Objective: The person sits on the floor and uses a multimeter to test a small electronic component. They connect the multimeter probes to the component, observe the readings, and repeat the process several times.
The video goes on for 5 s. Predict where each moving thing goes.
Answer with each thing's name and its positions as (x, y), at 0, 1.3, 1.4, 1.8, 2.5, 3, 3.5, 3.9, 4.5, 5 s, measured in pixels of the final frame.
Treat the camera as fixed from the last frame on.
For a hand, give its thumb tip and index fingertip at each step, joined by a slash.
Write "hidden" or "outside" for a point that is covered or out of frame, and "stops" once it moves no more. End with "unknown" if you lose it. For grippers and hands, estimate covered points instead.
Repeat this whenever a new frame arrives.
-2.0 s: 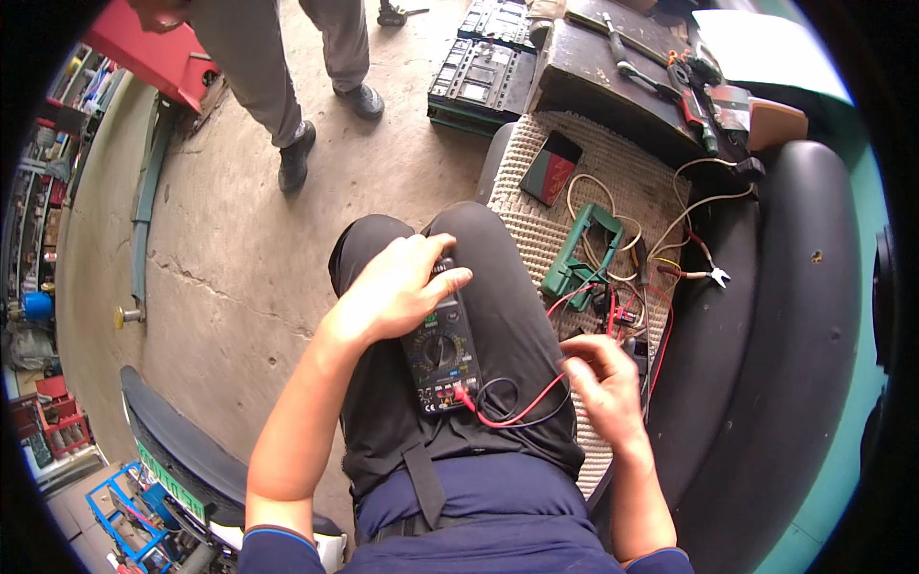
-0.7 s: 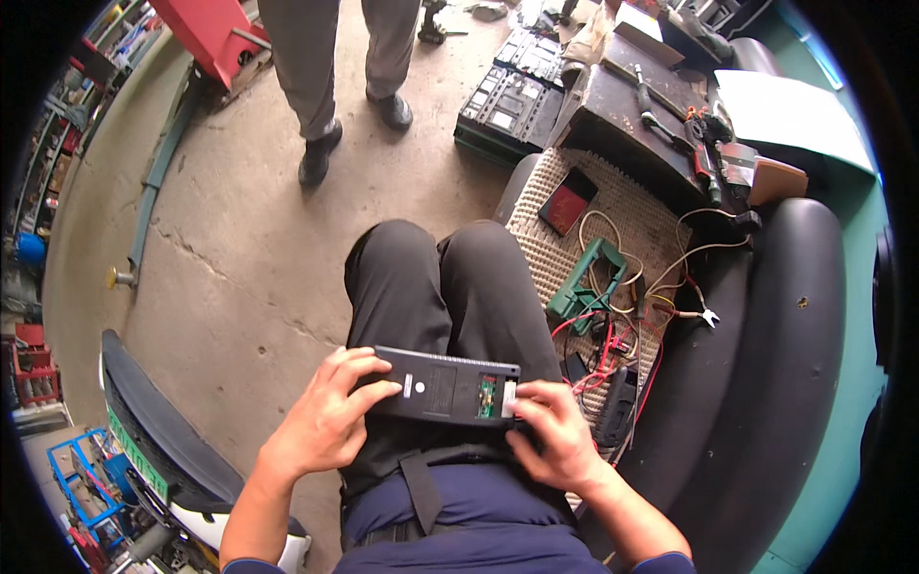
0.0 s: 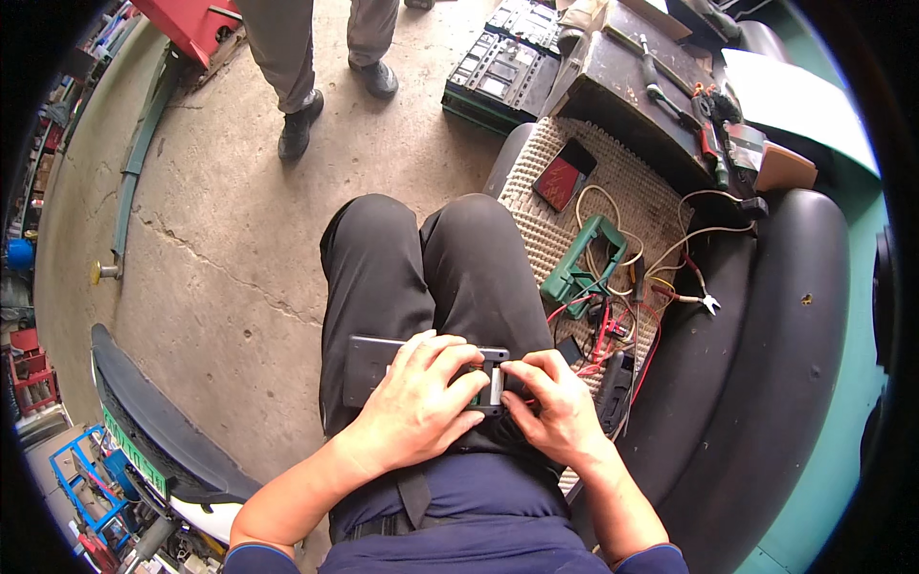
black digital multimeter: (427, 376) (461, 391) (458, 388) (456, 394) (449, 391) (455, 407) (442, 426) stops
silver 9V battery: (495, 386) (494, 395) (490, 396) (486, 385) (490, 380) (507, 406) (516, 395) (510, 398) (511, 388) (505, 384)
left hand: (474, 415)/(483, 380) (476, 420)/(503, 390) (476, 416)/(495, 386) (484, 413)/(477, 369) (491, 386)/(485, 360) (477, 397)/(493, 373) (487, 403)/(498, 386) (484, 408)/(496, 393) (486, 398)/(502, 382) (484, 396)/(498, 388)
right hand: (505, 400)/(507, 366) (535, 422)/(532, 386) (518, 427)/(517, 393) (499, 429)/(500, 399) (500, 409)/(503, 383) (500, 419)/(511, 401) (511, 397)/(498, 385) (507, 396)/(493, 389) (512, 377)/(496, 373) (505, 373)/(489, 379)

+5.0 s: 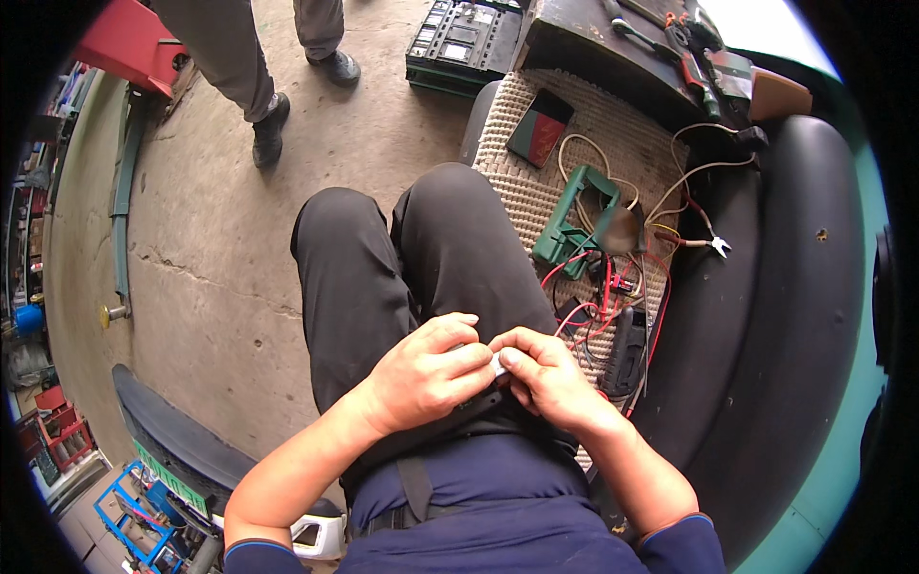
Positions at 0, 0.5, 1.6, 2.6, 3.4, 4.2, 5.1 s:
black digital multimeter: (442, 416) (443, 416) (456, 406) (451, 393) (448, 391) (447, 403) (436, 416)
silver 9V battery: (500, 363) (498, 359) (497, 354) (631, 245) stops
red and black 9V battery: (622, 283) (622, 283) (622, 283) (618, 286) (504, 374) stops
left hand: (478, 378)/(491, 368) (473, 374)/(490, 363) (477, 370)/(482, 361) (459, 375)/(480, 366) (460, 385)/(464, 366) (477, 378)/(482, 360) (479, 394)/(504, 354)
right hand: (500, 350)/(485, 358) (499, 344)/(485, 350) (495, 324)/(483, 348) (619, 295)/(621, 277) (496, 391)/(497, 354) (509, 380)/(503, 352) (501, 390)/(499, 332)

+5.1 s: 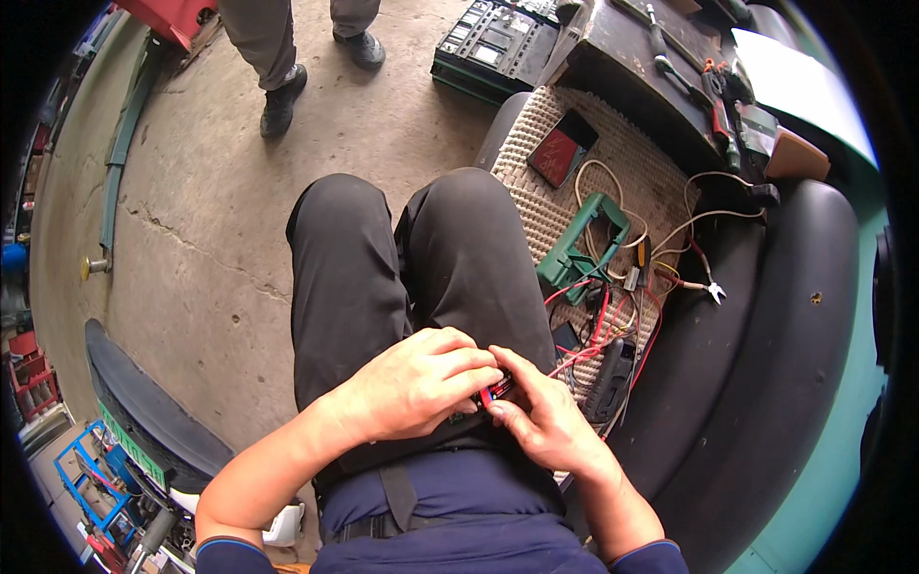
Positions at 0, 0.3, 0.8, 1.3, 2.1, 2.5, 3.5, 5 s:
left hand: (469, 409)/(501, 374) (464, 408)/(502, 377) (463, 401)/(486, 370) (454, 396)/(486, 381) (462, 404)/(466, 390) (463, 400)/(467, 383) (459, 414)/(496, 370) (458, 369)/(463, 356)
right hand: (491, 408)/(496, 349) (486, 409)/(488, 351) (463, 416)/(490, 340) (468, 409)/(489, 334) (479, 404)/(489, 362) (463, 421)/(485, 362) (496, 396)/(489, 367) (474, 390)/(486, 371)

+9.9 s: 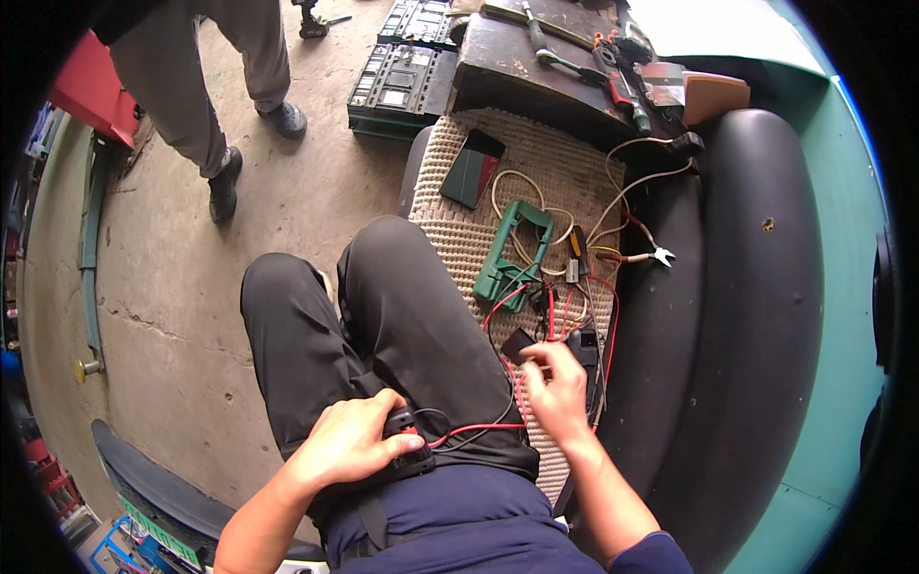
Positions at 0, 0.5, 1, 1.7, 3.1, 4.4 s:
black digital multimeter: (391, 442) (395, 433) (384, 441) (367, 446) (372, 447) (380, 429)
black battery cover: (518, 346) (551, 344) (441, 420) (407, 431) (404, 434) (412, 414)
left hand: (419, 441)/(395, 408) (409, 423)/(396, 385) (384, 430)/(382, 394) (414, 457)/(393, 401) (395, 438)/(382, 408) (403, 424)/(390, 388)
right hand: (527, 365)/(524, 354) (553, 346)/(560, 340) (478, 436)/(449, 404) (422, 436)/(429, 400) (511, 291)/(512, 281) (490, 239)/(498, 237)

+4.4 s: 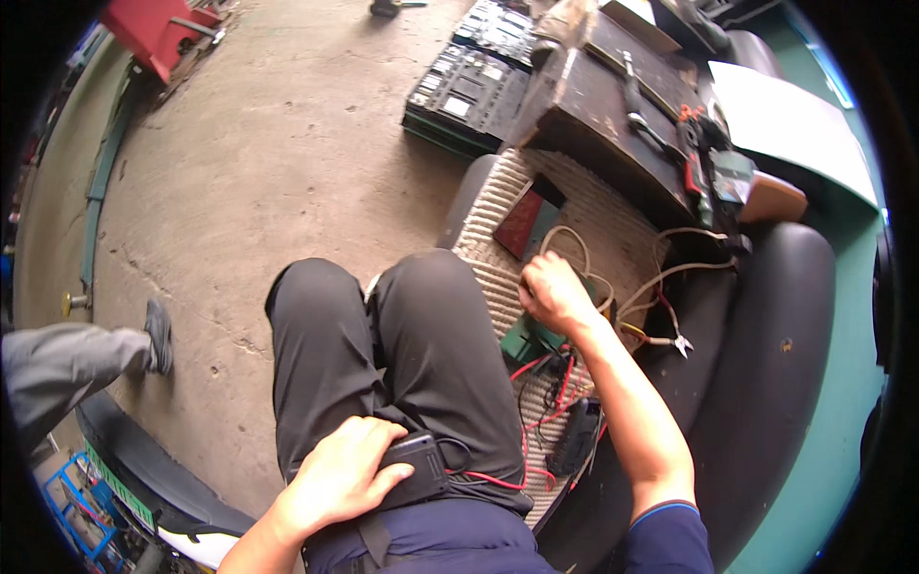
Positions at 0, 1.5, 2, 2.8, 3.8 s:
black digital multimeter: (385, 474) (388, 486) (372, 485) (363, 480) (363, 481)
left hand: (409, 472)/(400, 434) (374, 480)/(378, 480) (378, 488)/(381, 482) (380, 510)/(382, 507) (393, 486)/(391, 480)
right hand: (522, 288)/(530, 288) (530, 437)/(530, 436) (530, 431)/(537, 432) (426, 474)/(439, 457) (420, 475)/(434, 464)

